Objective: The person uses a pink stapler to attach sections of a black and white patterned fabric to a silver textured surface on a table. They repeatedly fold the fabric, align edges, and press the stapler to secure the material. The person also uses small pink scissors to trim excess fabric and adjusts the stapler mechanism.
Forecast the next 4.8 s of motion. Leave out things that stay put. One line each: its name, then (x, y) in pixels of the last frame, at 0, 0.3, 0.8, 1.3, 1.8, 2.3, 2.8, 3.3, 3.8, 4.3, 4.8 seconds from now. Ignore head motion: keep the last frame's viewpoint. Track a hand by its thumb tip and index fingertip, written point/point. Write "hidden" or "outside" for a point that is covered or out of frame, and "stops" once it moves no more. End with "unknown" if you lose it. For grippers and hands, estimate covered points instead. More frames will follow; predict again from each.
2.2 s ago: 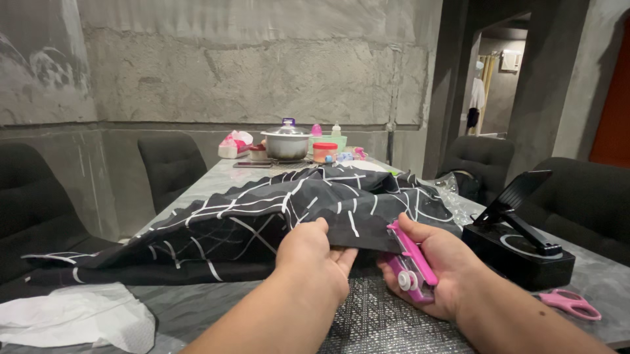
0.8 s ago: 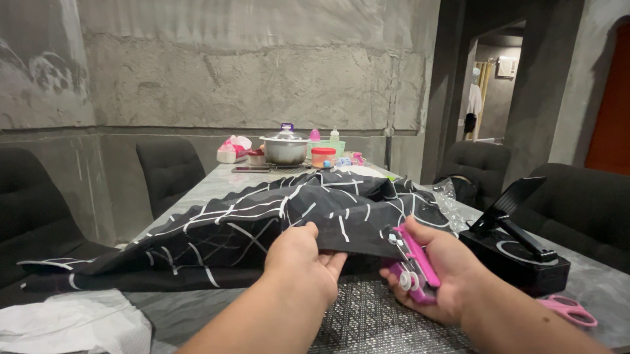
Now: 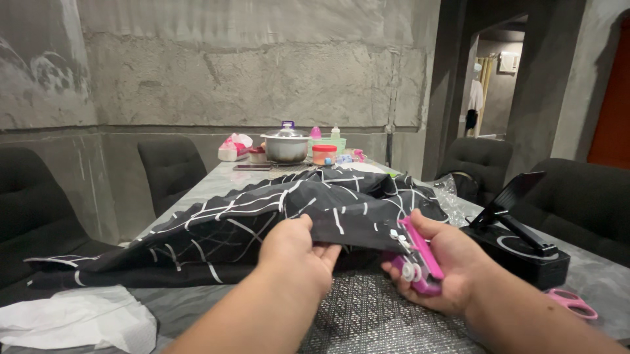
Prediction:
pink stapler-style handheld sewing machine: (416, 258) (417, 262) (419, 260) (422, 257) (422, 260) (399, 258) (375, 276) (345, 269) (344, 280) (341, 281) (369, 286)
black phone stand with box base: (514, 253) (514, 253) (514, 253) (514, 253) (514, 253) (514, 253) (491, 249) (541, 249) (566, 251) stops
left hand: (303, 217)/(318, 215) (302, 219)/(316, 216) (298, 219)/(312, 217) (295, 219)/(311, 217) (337, 211)/(347, 217) (360, 224)/(358, 236) (348, 235)/(349, 238) (330, 221)/(332, 226) (331, 238)/(332, 241) (331, 234)/(337, 240) (343, 234)/(347, 240)
right hand: (414, 213)/(388, 239) (409, 213)/(389, 239) (418, 215)/(393, 244) (418, 213)/(394, 243) (419, 211)/(390, 241) (395, 201)/(366, 226) (497, 259)/(528, 225) (516, 217)/(525, 239) (432, 336)/(445, 315) (440, 251)/(469, 275) (423, 242)/(430, 242)

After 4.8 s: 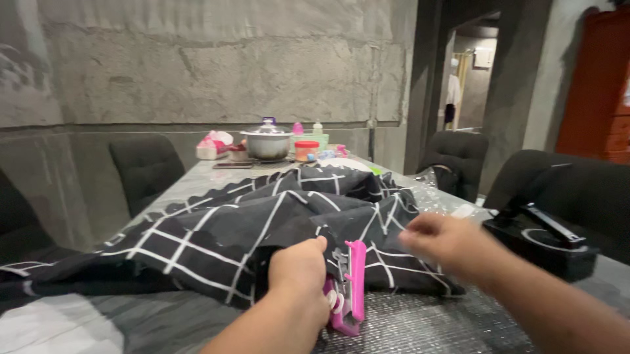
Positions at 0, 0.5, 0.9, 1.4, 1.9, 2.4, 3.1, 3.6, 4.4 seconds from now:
pink stapler-style handheld sewing machine: (349, 287) (339, 288) (335, 286) (336, 286) (340, 283) (342, 284) (339, 283) (340, 286) (334, 285)
left hand: (321, 234)/(326, 241) (321, 243)/(326, 249) (322, 246)/(330, 255) (338, 260)/(341, 262) (340, 249)/(342, 252) (338, 247)/(340, 254) (330, 245)/(331, 248) (321, 246)/(322, 248) (317, 243)/(318, 246)
right hand: (403, 240)/(410, 239) (427, 291)/(432, 269) (426, 304)/(398, 271) (440, 311)/(405, 298) (349, 214)/(353, 219) (342, 235)/(360, 235) (335, 245)/(353, 246) stops

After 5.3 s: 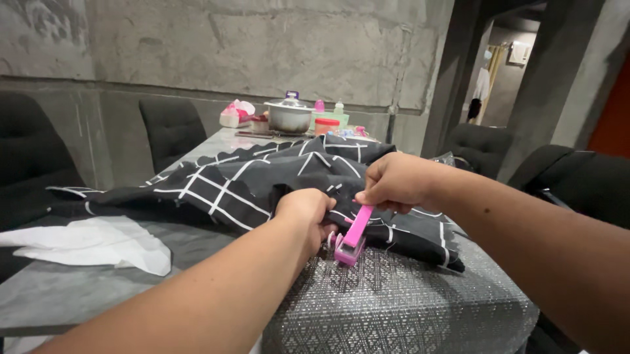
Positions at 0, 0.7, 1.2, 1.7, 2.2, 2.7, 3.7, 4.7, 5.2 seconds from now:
pink stapler-style handheld sewing machine: (353, 235) (357, 236) (357, 235) (348, 235) (338, 228) (346, 217) stops
black fabric with white grid pattern: (276, 184) (283, 179) (280, 180) (280, 177) (286, 174) (293, 178) stops
black phone stand with box base: (556, 205) (556, 205) (556, 205) (556, 205) (556, 205) (556, 205) (556, 205) (518, 193) (453, 241)
left hand: (333, 198)/(334, 198) (327, 201)/(327, 201) (339, 204)/(336, 209) (334, 214)/(332, 217) (340, 196)/(341, 202) (411, 286)/(415, 244) (415, 321)/(424, 278) (395, 296)/(410, 271) (427, 291)/(426, 243)
right hand: (358, 199)/(380, 201) (358, 198)/(382, 199) (410, 215)/(409, 203) (417, 282)/(408, 267) (399, 307)/(392, 266) (413, 321)/(405, 281) (420, 213)/(416, 205) (506, 206)/(544, 193) (440, 252)/(472, 213)

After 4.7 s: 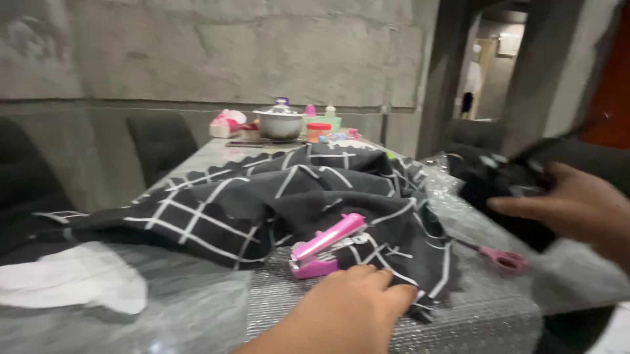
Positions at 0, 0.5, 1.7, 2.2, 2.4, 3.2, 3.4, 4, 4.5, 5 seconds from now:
pink stapler-style handheld sewing machine: (326, 247) (326, 247) (331, 255) (333, 254) (334, 254) (336, 255) stops
black phone stand with box base: (509, 202) (443, 260) (451, 262) stops
left hand: (384, 326)/(399, 297) (414, 324)/(411, 269) (341, 227)/(344, 231) (340, 222)/(342, 225) (341, 222)/(343, 223) (339, 207)/(336, 214) (337, 204)/(335, 212) (330, 202)/(327, 208) (325, 202)/(322, 209) (319, 202)/(315, 211)
right hand: (498, 216)/(536, 199) (431, 272)/(462, 227) (353, 227)/(361, 218) (352, 224)/(372, 215) (354, 223)/(372, 215) (354, 225)/(376, 214) (355, 233)/(380, 227) (357, 229)/(386, 221) (354, 229)/(380, 225) (355, 230)/(377, 225)

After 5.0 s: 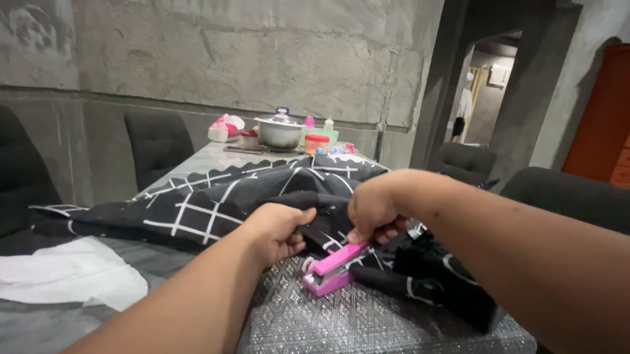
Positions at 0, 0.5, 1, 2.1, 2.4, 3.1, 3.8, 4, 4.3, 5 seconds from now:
pink stapler-style handheld sewing machine: (333, 268) (330, 264) hidden (333, 252) (331, 262) (328, 262) (329, 265) (327, 263) stops
left hand: (316, 211)/(311, 219) (311, 211)/(304, 221) (368, 283)/(385, 267) (379, 313)/(387, 315) (316, 234)/(305, 257) (326, 237)/(327, 244) (345, 236)/(344, 246) (333, 237)/(335, 240) (332, 234)/(332, 238) (327, 232)/(328, 232)
right hand: (351, 241)/(373, 237) (350, 240)/(373, 235) (362, 220)/(374, 229) (348, 232)/(374, 228) stops

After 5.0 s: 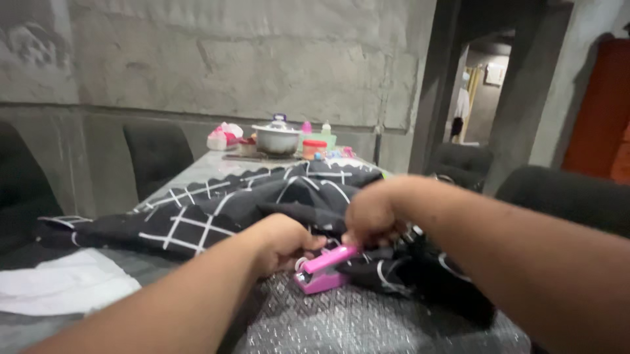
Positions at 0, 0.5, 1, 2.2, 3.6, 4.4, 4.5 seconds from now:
left hand: (326, 241)/(327, 241) (320, 239)/(321, 240) (319, 235)/(320, 238) (308, 224)/(312, 227) (306, 224)/(308, 226) (300, 223)/(300, 226) (300, 223)/(300, 227)

